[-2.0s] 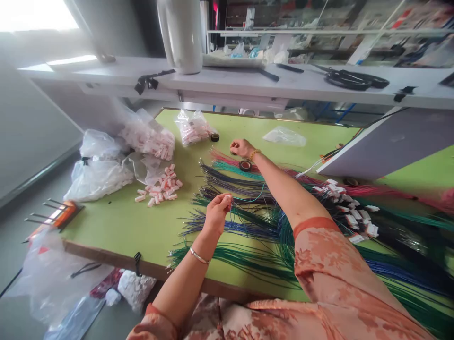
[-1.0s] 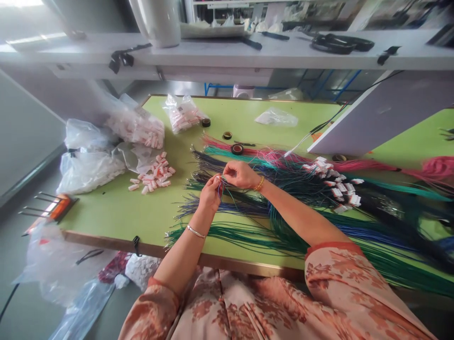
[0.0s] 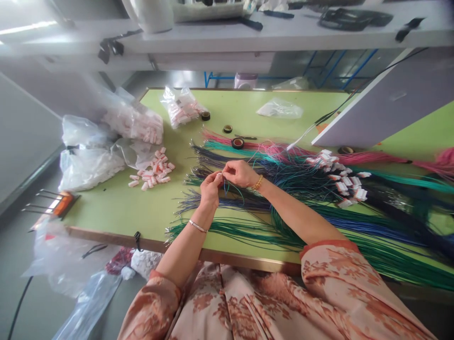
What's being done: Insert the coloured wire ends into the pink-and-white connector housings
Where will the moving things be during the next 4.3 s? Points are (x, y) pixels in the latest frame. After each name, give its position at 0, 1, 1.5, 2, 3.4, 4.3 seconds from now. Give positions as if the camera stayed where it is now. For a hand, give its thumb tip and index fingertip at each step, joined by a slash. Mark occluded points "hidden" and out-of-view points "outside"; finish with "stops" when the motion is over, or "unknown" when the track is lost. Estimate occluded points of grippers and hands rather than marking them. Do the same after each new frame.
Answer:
black tape roll: (238, 143) (238, 143) (238, 143) (238, 143) (234, 173) (237, 174)
pink-and-white connector housing with wires: (221, 175) (220, 167) (218, 152) (223, 167) (226, 173) (232, 174)
left hand: (223, 173)/(220, 172) (222, 162)/(220, 161) (228, 154)/(222, 151) (229, 170)/(227, 172) (229, 174)/(231, 177) (239, 173)/(231, 175)
right hand: (224, 175)/(225, 176) (236, 151)/(237, 148) (219, 171)/(216, 154) (245, 164)/(241, 163) (237, 180)/(240, 183) (240, 180)/(240, 178)

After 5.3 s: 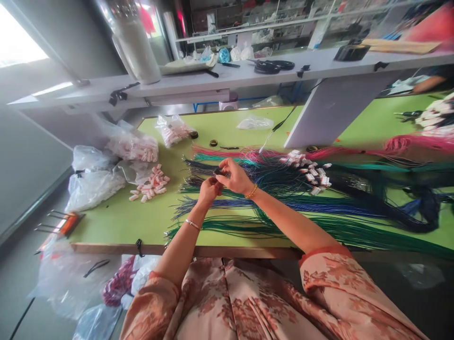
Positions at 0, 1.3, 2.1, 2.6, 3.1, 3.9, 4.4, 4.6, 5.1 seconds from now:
black tape roll: (219, 172) (219, 171) (227, 191) (229, 192) (223, 186) (215, 176) (220, 181) hidden hidden
pink-and-white connector housing with wires: (214, 180) (215, 179) (221, 184) (224, 183) (221, 177) (216, 168) (277, 152) (315, 150) (297, 154)
right hand: (216, 177)/(220, 168) (216, 174)/(217, 167) (224, 185)/(225, 190) (230, 186)/(230, 193) (222, 183)/(218, 177) (218, 171)/(213, 173) (268, 159)/(266, 159) (300, 151)/(294, 155) (284, 160)/(290, 161)

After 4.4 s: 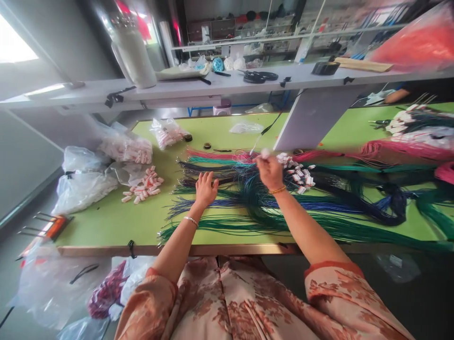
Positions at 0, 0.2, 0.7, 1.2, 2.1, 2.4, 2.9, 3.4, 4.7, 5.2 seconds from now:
black tape roll: (214, 182) hidden hidden hidden hidden (162, 175) stops
pink-and-white connector housing with wires: (265, 154) (300, 153) (284, 156) hidden hidden hidden hidden hidden hidden hidden
pink-and-white connector housing: hidden hidden hidden hidden hidden hidden hidden hidden (147, 208) (162, 221)
green wire: hidden hidden hidden hidden hidden hidden hidden hidden (179, 210) (169, 219)
right hand: (258, 160)/(256, 160) (287, 154)/(282, 157) (272, 162)/(278, 163) (246, 176)/(252, 165) (247, 176)/(252, 166) (251, 171)/(254, 163) (194, 221)/(195, 222) (193, 223)/(193, 221) (182, 211)/(183, 212) (171, 223)/(173, 224)

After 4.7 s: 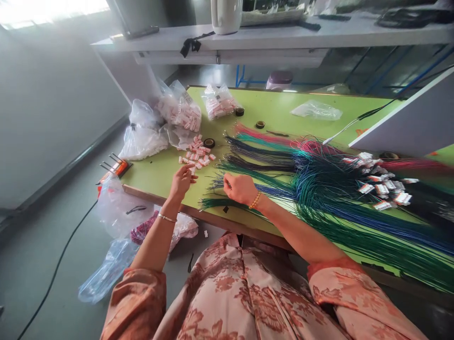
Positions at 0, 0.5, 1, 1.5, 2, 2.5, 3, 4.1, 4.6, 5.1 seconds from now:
pink-and-white connector housing: (192, 171) (208, 187) (218, 189) (220, 191) (223, 192) (223, 191) (223, 191) (220, 194) (221, 199) (218, 200)
green wire: (223, 181) (216, 187) (224, 191) (227, 193) (227, 194) (227, 192) (227, 192) (225, 197) (225, 201) (222, 204)
left hand: (193, 171)/(196, 167) (208, 188)/(208, 182) (217, 191)/(218, 184) (221, 192)/(220, 186) (225, 193)/(222, 189) (226, 193)/(223, 189) (226, 193)/(223, 188) (223, 196)/(219, 192) (224, 198)/(221, 194) (220, 199)/(218, 195)
right hand: (226, 184)/(226, 184) (218, 191)/(218, 192) (227, 195)/(228, 199) (229, 197)/(231, 201) (227, 197)/(231, 202) (229, 197)/(233, 202) (230, 199)/(231, 200) (225, 202)/(228, 206) (225, 203)/(228, 207) (223, 181)/(224, 181)

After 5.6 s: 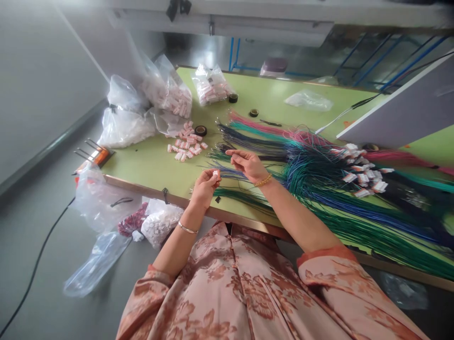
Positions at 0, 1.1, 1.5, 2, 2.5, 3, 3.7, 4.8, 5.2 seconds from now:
pink-and-white connector housing: (216, 174) (223, 176) (224, 175) (224, 177) (222, 181) (219, 178) (220, 181) (224, 176) (225, 178)
blue wire: (231, 161) (229, 180) (229, 180) (228, 179) (226, 182) (224, 183) hidden hidden hidden
green wire: hidden hidden hidden hidden hidden hidden (217, 160) (230, 178) (229, 179)
left hand: (220, 174)/(217, 172) (224, 177)/(223, 171) (225, 177)/(223, 172) (228, 178)/(223, 173) (226, 180)/(221, 178) (223, 178)/(219, 175) (223, 180)/(219, 177) (225, 177)/(221, 171) (229, 177)/(223, 173)
right hand: (230, 156)/(229, 155) (231, 182)/(232, 185) (231, 181)/(232, 184) (228, 182)/(232, 185) (227, 185)/(228, 189) (230, 164)/(229, 167) (219, 158)/(218, 160) (231, 180)/(232, 183) (229, 181)/(233, 184)

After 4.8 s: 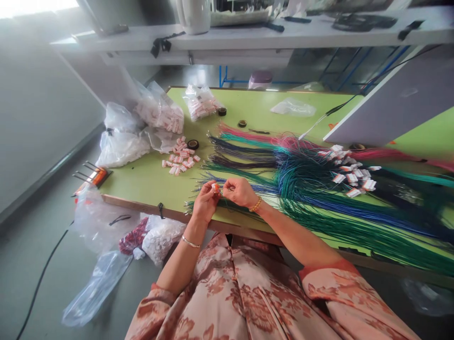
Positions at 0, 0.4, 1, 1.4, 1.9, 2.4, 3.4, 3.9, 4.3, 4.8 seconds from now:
pink-and-white connector housing: (216, 187) (217, 189) (217, 188) (218, 187) (219, 189) (219, 189) (224, 178) (226, 178) (225, 177) (222, 171)
green wire: (222, 189) (221, 190) (221, 189) (222, 189) (231, 214) (230, 215) hidden hidden hidden hidden
black wire: hidden hidden hidden hidden (227, 164) (222, 160) (229, 180) (229, 179) (229, 178) (228, 184)
left hand: (216, 188)/(213, 183) (220, 188)/(215, 185) (219, 188)/(215, 185) (220, 187)/(216, 185) (221, 188)/(218, 185) (221, 188)/(219, 187) (224, 178)/(222, 173) (229, 177)/(224, 175) (228, 175)/(224, 174) (226, 170)/(223, 169)
right hand: (224, 191)/(225, 193) (222, 191)/(225, 194) (220, 192)/(223, 195) (222, 188)/(223, 192) (228, 165)/(228, 166) (225, 161)/(223, 162) (230, 181)/(232, 182) (229, 181)/(232, 183) (230, 179)/(231, 183) (232, 162)/(231, 165)

